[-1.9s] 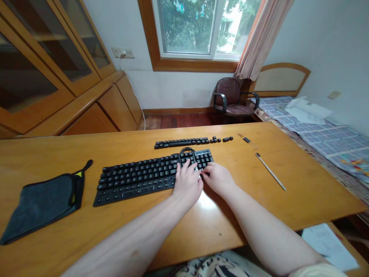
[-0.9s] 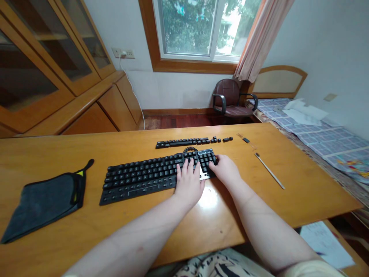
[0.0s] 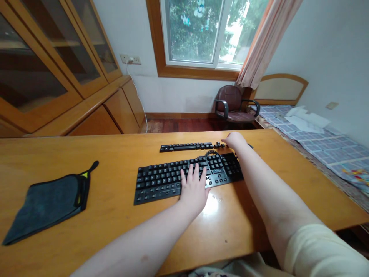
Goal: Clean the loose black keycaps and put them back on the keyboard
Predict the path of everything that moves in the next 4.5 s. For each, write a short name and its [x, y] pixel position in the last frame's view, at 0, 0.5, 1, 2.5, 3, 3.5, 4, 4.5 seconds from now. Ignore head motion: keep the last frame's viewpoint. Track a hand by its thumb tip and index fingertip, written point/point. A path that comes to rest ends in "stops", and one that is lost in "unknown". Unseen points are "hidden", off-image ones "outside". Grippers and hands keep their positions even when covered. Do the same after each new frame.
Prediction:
black keyboard: [183, 178] [191, 177] stops
purple cleaning cloth: hidden hidden [227, 189] [206, 186] [210, 184] [211, 185] [209, 185] [209, 182]
small black keycap: [218, 143] [216, 143] [212, 165] [207, 170] stops
right hand: [222, 141]/[227, 144] [216, 142]/[221, 143] [213, 163]/[215, 167] [209, 175]/[206, 169] [210, 173]/[207, 167] [210, 172]/[210, 167] [209, 172]/[210, 167] [209, 174]/[208, 164]

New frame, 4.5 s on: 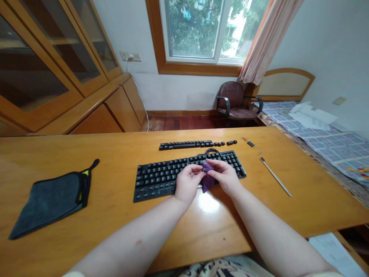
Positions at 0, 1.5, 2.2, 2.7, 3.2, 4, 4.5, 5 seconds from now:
purple cleaning cloth: [208, 180] [209, 181] [210, 182] [215, 184] [215, 181] [218, 174] [224, 171] [224, 172]
small black keycap: [205, 169] [205, 171] [206, 172] [205, 166] [203, 168] [207, 168] [219, 172] [219, 173]
left hand: [204, 173]/[201, 168] [203, 176]/[204, 172] [205, 177]/[205, 174] [203, 172]/[205, 165] [201, 172]/[203, 162] [202, 174]/[204, 166] [207, 183]/[208, 170] [207, 183]/[208, 169]
right hand: [208, 172]/[207, 163] [207, 177]/[209, 173] [207, 174]/[212, 172] [213, 171]/[213, 168] [206, 173]/[203, 168] [211, 172]/[209, 167] [222, 174]/[220, 171] [223, 174]/[219, 172]

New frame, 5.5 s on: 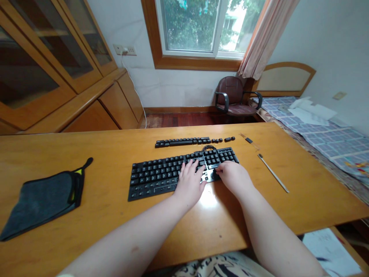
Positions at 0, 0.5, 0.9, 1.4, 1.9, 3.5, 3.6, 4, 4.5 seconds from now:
purple cleaning cloth: hidden hidden hidden hidden hidden [222, 180] [221, 182] [218, 189] [214, 175]
long black keycap: [205, 138] [205, 138] [205, 138] [205, 138] [205, 138] [206, 156] [208, 165] [206, 169] [207, 171]
left hand: [204, 181]/[205, 167] [204, 181]/[205, 167] [204, 183]/[206, 168] [204, 182]/[206, 167] [205, 181]/[208, 167] [204, 173]/[200, 157] [206, 175]/[203, 159] [203, 170]/[202, 163] [206, 170]/[203, 166]
right hand: [220, 171]/[217, 171] [217, 172]/[217, 173] [215, 170]/[216, 170] [215, 169]/[216, 169] [214, 137]/[213, 135] [208, 151]/[206, 149] unknown

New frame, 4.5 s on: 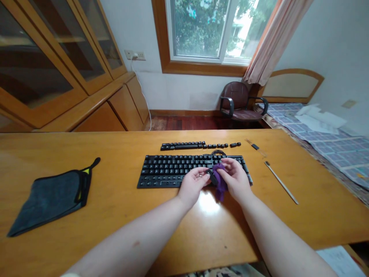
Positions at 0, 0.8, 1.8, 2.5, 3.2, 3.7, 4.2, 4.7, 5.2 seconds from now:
purple cleaning cloth: [220, 182] [211, 185] [212, 183] [221, 178] [217, 182] [217, 184] [216, 185] [216, 185] [216, 176]
long black keycap: [212, 177] [209, 174] [210, 176] [210, 174] [212, 176] [211, 175] [211, 173] [208, 172] [209, 169]
right hand: [219, 169]/[220, 161] [218, 191]/[209, 166] [215, 185]/[208, 168] [218, 180]/[213, 166] [214, 186]/[211, 173] [213, 184]/[211, 173] [212, 184]/[208, 172] [214, 178]/[211, 175] [215, 173]/[212, 162]

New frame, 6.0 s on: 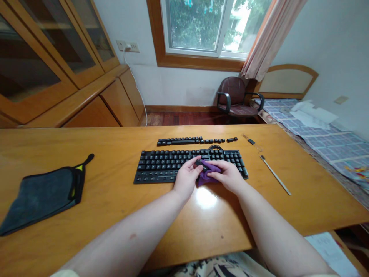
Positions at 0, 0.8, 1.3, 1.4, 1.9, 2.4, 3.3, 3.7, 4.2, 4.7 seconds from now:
purple cleaning cloth: [208, 173] [212, 175] [214, 175] [213, 175] [214, 175] [213, 174] [215, 173] [215, 182] [212, 179] [223, 184]
long black keycap: [204, 165] [204, 167] [206, 169] [206, 169] [204, 169] [204, 167] [207, 171] [207, 171] [207, 173] [202, 168]
left hand: [204, 166]/[201, 157] [206, 168]/[199, 162] [206, 168]/[200, 164] [207, 168]/[200, 164] [206, 169]/[199, 163] [205, 168]/[198, 163] [207, 168]/[205, 161] [205, 168]/[205, 163] [206, 169]/[205, 164] [201, 164]/[202, 160]
right hand: [209, 173]/[205, 163] [211, 174]/[208, 159] [211, 170]/[206, 161] [212, 173]/[206, 161] [208, 179]/[209, 170] [208, 176]/[208, 169] [212, 168]/[208, 160] [211, 178]/[205, 171] [212, 173]/[206, 163] [219, 167]/[219, 179]

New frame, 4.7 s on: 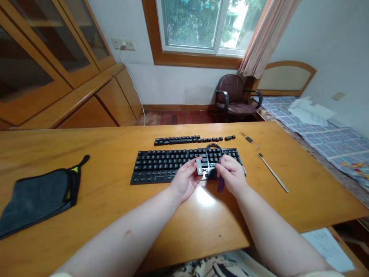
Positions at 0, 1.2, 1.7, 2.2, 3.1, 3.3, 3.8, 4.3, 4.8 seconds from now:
left hand: [199, 163]/[200, 159] [199, 170]/[201, 160] [194, 174]/[202, 164] [198, 175]/[202, 171] [197, 174]/[203, 170] [196, 172]/[202, 169] [197, 173]/[201, 169] [201, 175]/[203, 171] [202, 178]/[203, 172]
right hand: [217, 166]/[216, 178] [209, 167]/[206, 164] [207, 171]/[204, 167] [206, 171]/[204, 168] [209, 169]/[205, 168] [209, 170]/[206, 168] [209, 170]/[207, 170] [209, 171]/[207, 173] [207, 171]/[207, 173]

